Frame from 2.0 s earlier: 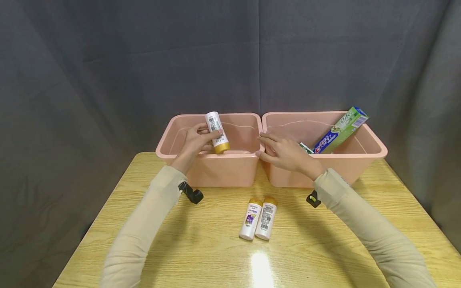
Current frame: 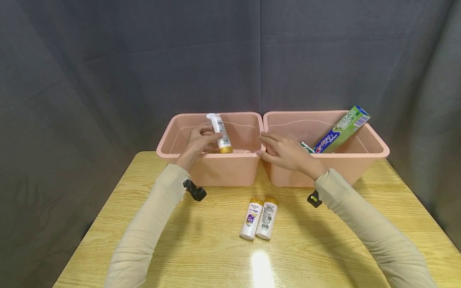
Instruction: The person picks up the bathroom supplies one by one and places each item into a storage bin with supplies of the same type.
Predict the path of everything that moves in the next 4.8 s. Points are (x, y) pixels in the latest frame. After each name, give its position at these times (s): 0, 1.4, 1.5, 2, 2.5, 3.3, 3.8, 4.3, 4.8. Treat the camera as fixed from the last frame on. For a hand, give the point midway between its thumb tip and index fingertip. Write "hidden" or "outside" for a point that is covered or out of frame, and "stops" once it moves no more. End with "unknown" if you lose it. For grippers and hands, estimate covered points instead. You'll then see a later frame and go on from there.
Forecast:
left hand: (220, 132) (221, 129) (221, 129) (223, 130) (223, 132) (224, 137) (225, 141) (229, 145) (228, 149)

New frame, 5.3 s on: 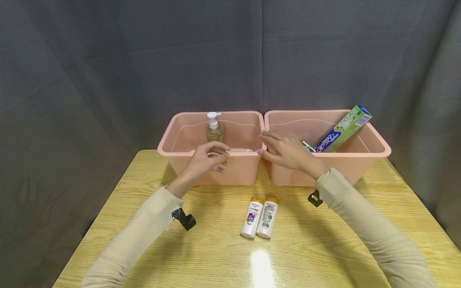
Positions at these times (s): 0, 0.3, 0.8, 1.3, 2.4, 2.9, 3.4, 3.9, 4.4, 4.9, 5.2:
left hand: (230, 153) (231, 156) (231, 160) (234, 171) (239, 189) (241, 195) (245, 201) (249, 204) (251, 204) stops

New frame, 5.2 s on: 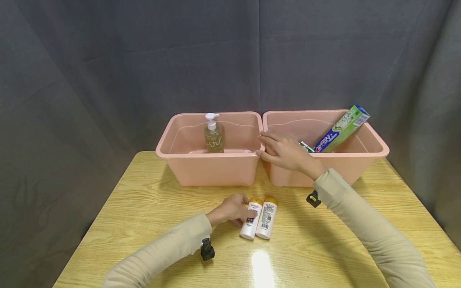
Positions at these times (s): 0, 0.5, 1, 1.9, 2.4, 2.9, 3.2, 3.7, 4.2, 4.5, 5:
small white shampoo bottle with gold cap and purple label: (251, 218) (252, 219) (248, 218) (247, 214) (247, 213) (245, 209) (245, 206) (241, 201) (240, 198) (239, 196) (238, 192)
left hand: (252, 205) (254, 209) (251, 209) (252, 205) (252, 204) (250, 200) (249, 196) (246, 191) (245, 189) (244, 186) (242, 182)

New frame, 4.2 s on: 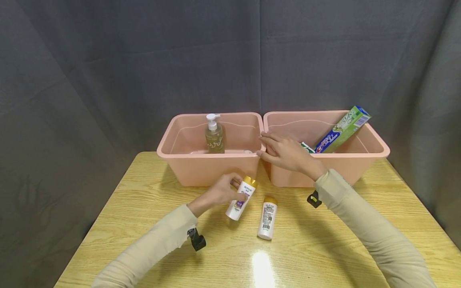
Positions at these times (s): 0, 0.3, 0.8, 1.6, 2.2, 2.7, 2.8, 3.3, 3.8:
small white shampoo bottle with gold cap and purple label: (241, 198) (239, 196) (238, 192) (237, 183) (236, 180) (238, 172) (238, 169) (235, 161) (229, 150)
left hand: (245, 189) (244, 187) (243, 183) (241, 174) (241, 171) (242, 163) (242, 161) (238, 151) (232, 140)

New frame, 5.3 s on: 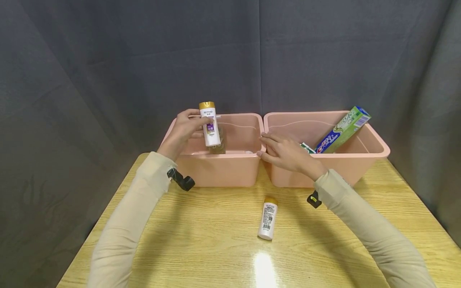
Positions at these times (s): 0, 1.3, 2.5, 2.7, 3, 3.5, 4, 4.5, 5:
small white shampoo bottle with gold cap and purple label: (210, 124) (204, 128) (202, 138) (202, 139) (200, 139) (199, 140) (199, 139) hidden hidden
left hand: (210, 118) (206, 124) (203, 134) stops

